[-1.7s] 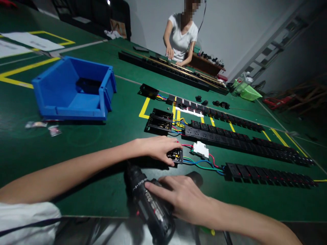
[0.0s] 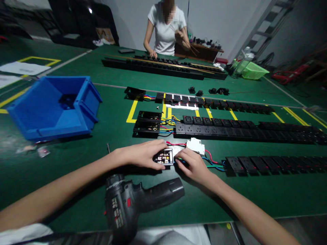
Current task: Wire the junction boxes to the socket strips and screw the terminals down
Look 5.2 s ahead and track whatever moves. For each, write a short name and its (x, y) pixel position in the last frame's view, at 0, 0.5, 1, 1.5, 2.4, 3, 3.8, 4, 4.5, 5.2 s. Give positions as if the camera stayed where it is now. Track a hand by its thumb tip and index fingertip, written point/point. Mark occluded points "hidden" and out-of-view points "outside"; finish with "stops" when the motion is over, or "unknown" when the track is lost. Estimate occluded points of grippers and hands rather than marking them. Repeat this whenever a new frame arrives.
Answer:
white circuit breaker with red wires: (196, 146) (196, 146) (196, 146) (196, 146) (196, 146) (196, 146) (196, 146) (196, 146) (191, 149) (190, 151)
left hand: (164, 168)/(170, 152) (169, 158)/(173, 145) (158, 108)/(157, 104) (166, 114)/(165, 110) (149, 109)/(148, 107) (129, 134)/(127, 132) (182, 165)/(185, 158) (182, 163)/(182, 160) (177, 154)/(179, 153) (168, 152)/(168, 152)
right hand: (178, 161)/(176, 160) (179, 161)/(176, 159) (179, 161)/(178, 160) (180, 161)/(178, 160) (179, 161)/(177, 160) (179, 161)/(177, 160) (183, 161)/(181, 156) (183, 162)/(183, 159) (186, 152)/(183, 144) (186, 149)/(186, 146)

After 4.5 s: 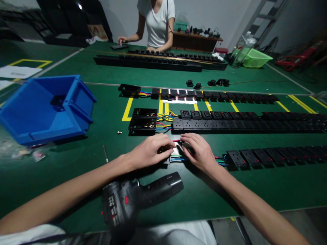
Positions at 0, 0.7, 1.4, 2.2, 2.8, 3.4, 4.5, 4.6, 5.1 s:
white circuit breaker with red wires: (190, 144) (189, 146) (192, 147) (188, 150) (196, 140) stops
left hand: (173, 151)/(176, 149) (165, 150)/(165, 149) (163, 149)/(162, 149) (163, 149)/(161, 149) (163, 149)/(164, 150) (162, 147)/(163, 147) (164, 155)/(162, 155) stops
right hand: (184, 148)/(181, 140) (184, 144)/(184, 142) (186, 145)/(193, 146) (178, 151)/(180, 149) (172, 153)/(177, 148) (170, 152)/(174, 150) stops

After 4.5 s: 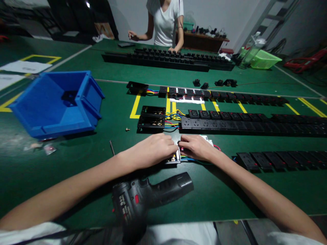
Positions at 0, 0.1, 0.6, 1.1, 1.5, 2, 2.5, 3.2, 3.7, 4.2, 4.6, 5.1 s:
left hand: (175, 153)/(172, 154) (175, 153)/(173, 154) (176, 153)/(174, 153) (175, 151)/(171, 152) (176, 152)/(175, 153) (174, 160)/(175, 149) (166, 165)/(172, 152) stops

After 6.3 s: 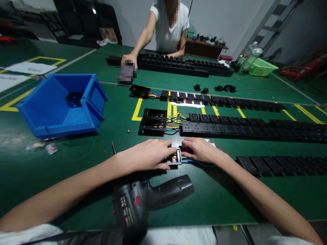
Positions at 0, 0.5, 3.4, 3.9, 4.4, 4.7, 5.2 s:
black cordless drill: (143, 198) (143, 198) hidden hidden hidden (241, 128) (221, 111)
white circuit breaker with red wires: (208, 143) (208, 143) (199, 148) stops

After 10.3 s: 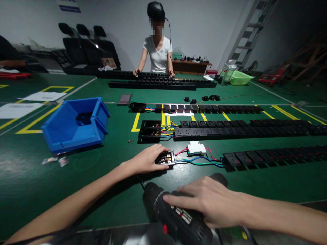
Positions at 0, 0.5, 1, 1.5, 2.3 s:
black cordless drill: (180, 214) (157, 195) (154, 193) (155, 188) (156, 188)
right hand: (196, 212)/(165, 198) (163, 201)/(146, 181) (161, 193)/(150, 184) (161, 197)/(150, 185) (160, 196)/(150, 184)

